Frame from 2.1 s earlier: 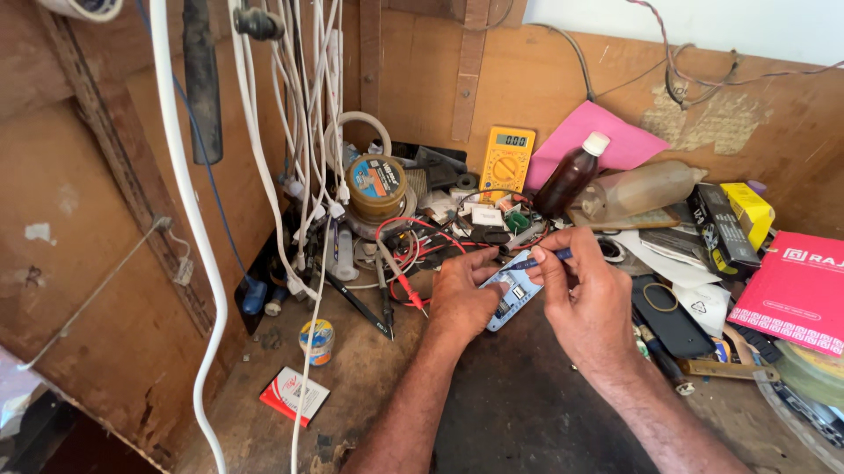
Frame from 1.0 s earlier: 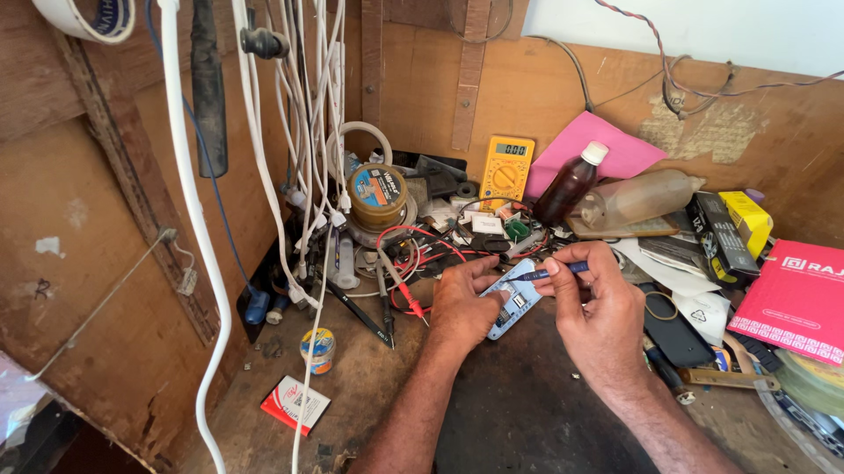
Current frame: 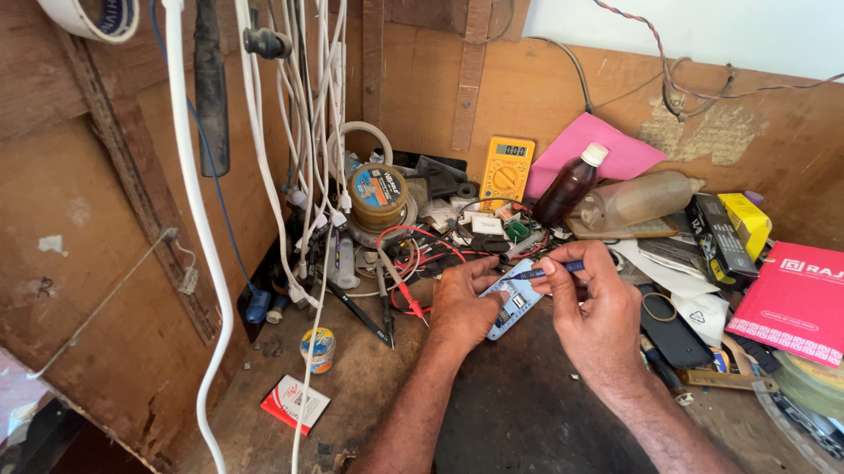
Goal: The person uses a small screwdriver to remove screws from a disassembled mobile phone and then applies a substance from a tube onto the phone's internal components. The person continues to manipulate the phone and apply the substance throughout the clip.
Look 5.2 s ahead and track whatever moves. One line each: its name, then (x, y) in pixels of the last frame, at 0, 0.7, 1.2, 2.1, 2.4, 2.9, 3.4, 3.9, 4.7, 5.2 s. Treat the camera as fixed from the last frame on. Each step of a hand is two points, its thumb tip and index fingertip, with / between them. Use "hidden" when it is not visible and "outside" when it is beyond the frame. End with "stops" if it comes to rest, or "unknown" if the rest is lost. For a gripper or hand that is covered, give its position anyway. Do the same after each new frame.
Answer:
light blue mobile phone: (514, 298) (513, 297) (512, 298) (516, 298) (518, 290) (543, 289) (490, 257) (510, 288) (504, 323) (504, 323)
small blue screwdriver: (543, 271) (546, 272) (545, 277) (575, 270) (585, 274) (630, 277) (570, 303) (544, 311) (553, 278) (556, 279)
left hand: (506, 296)/(494, 257) (506, 296)/(494, 257) (506, 296)/(494, 256) (506, 295)/(497, 261) (508, 288)/(501, 251) (497, 306)/(536, 250) (475, 261)/(467, 234) (491, 286)/(494, 265) (520, 274)/(527, 265) (519, 276)/(521, 259)
right hand: (548, 262)/(555, 260) (551, 264)/(556, 261) (551, 269)/(556, 266) (584, 257)/(586, 256) (597, 261)/(599, 260) (647, 263)/(654, 261) (554, 306)/(559, 301) (532, 319)/(545, 310) (541, 277)/(546, 276) (540, 282)/(542, 282)

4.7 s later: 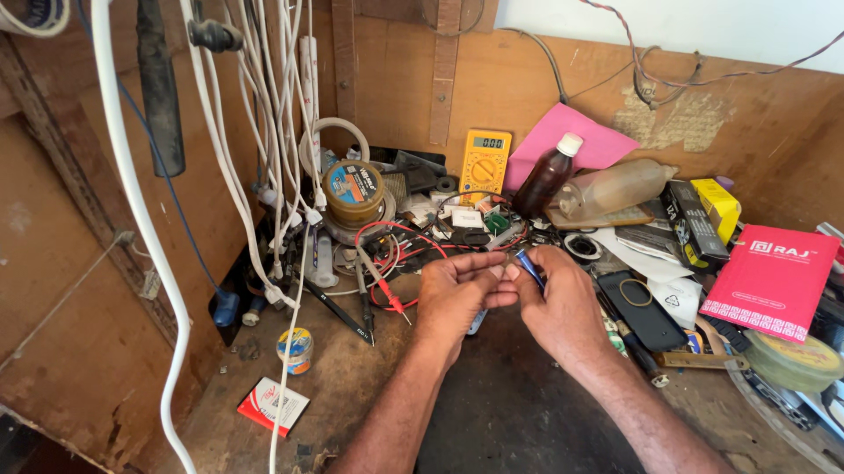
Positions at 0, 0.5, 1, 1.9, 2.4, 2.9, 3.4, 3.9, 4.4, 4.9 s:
small blue screwdriver: (530, 270) (533, 271) (532, 275) (534, 277) (542, 271) (563, 259) (570, 260) (567, 263) stops
left hand: (498, 267)/(505, 257) (497, 269)/(499, 252) (500, 272)/(494, 254) (499, 278)/(489, 256) (501, 278)/(488, 257) (494, 269)/(479, 241) stops
right hand: (518, 269)/(524, 268) (518, 274)/(521, 274) (521, 276)/(526, 278) (519, 280)/(521, 281) (528, 277)/(523, 272) (569, 252)/(570, 243) (574, 251)/(584, 241) (573, 254)/(583, 245) (571, 255)/(581, 246) (569, 260)/(576, 251)

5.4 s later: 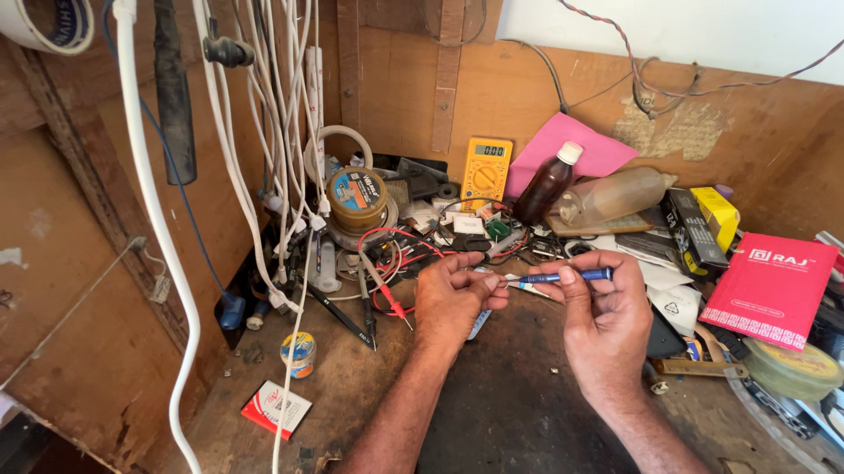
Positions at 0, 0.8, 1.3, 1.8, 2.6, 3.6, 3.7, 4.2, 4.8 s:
right hand: (567, 267)/(575, 260) (572, 265)/(584, 262) (562, 269)/(574, 266) (562, 269)/(574, 267) (561, 272)/(571, 268) (547, 282)/(568, 271) stops

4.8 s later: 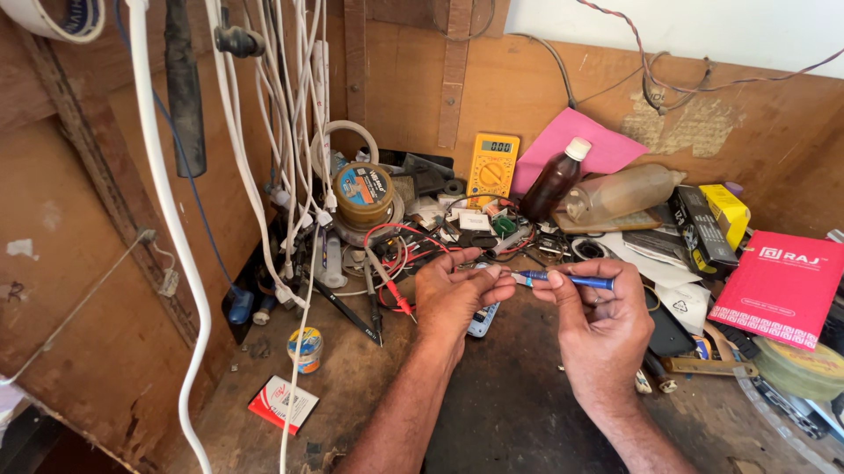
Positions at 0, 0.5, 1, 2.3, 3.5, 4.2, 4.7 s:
small blue screwdriver: (563, 278) (579, 273) (585, 305) (575, 300) stops
left hand: (493, 268)/(477, 251) (497, 251)/(481, 233) (500, 279)/(481, 260) stops
right hand: (557, 275)/(574, 268) (571, 259)/(592, 259) (578, 296)/(597, 295) (573, 298)/(588, 292) stops

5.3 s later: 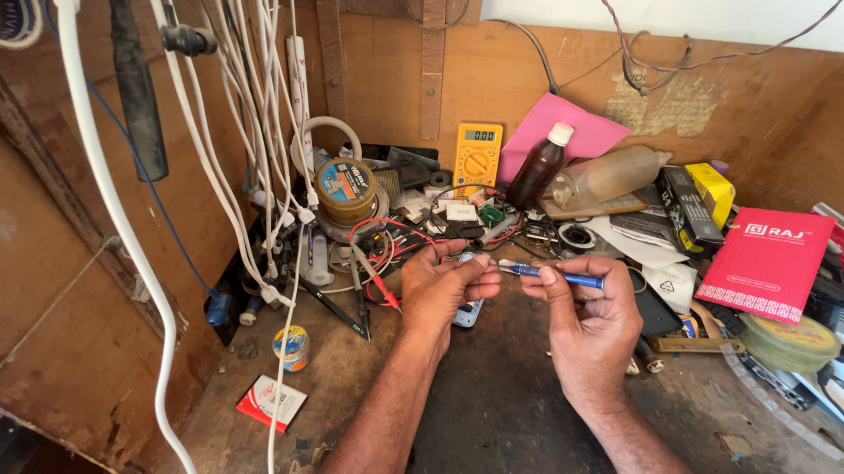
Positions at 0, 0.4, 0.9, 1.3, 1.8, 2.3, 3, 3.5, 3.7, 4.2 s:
light blue mobile phone: (468, 311) (468, 311) (468, 311) (468, 311) (468, 311) (468, 311) (475, 284) (475, 275) stops
small blue screwdriver: (554, 275) (554, 275) (556, 276) (568, 273) (534, 253) (524, 271) (538, 275) stops
left hand: (482, 255)/(464, 242) (481, 255)/(465, 243) (476, 245)/(468, 244) (480, 250)/(465, 243) (485, 255)/(468, 238) (488, 256)/(470, 240) (463, 248)/(448, 239) (487, 308)/(445, 279) (473, 294)/(448, 261) (471, 273)/(473, 259)
right hand: (549, 271)/(562, 264) (550, 270)/(563, 264) (552, 270)/(565, 264) (567, 266)/(586, 257) (520, 255)/(522, 254) (503, 268)/(507, 260) (519, 271)/(524, 275) stops

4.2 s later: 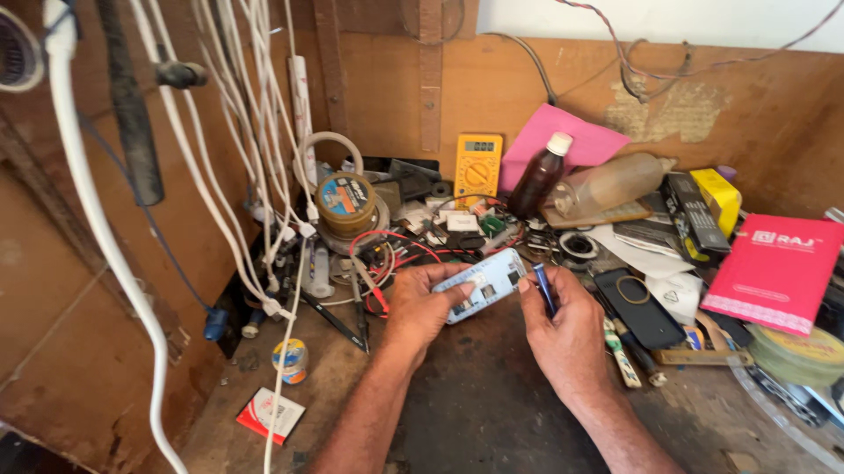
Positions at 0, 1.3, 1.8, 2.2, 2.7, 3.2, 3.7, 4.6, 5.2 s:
small blue screwdriver: (545, 288) (490, 266) (487, 267) (518, 238) (530, 244) (516, 267) (510, 272) stops
right hand: (526, 285)/(531, 288) (485, 277)/(488, 265) (483, 277)/(488, 266) (500, 247)/(504, 245) (519, 246)/(522, 234) (520, 265)/(528, 246) (514, 271)/(520, 261) stops

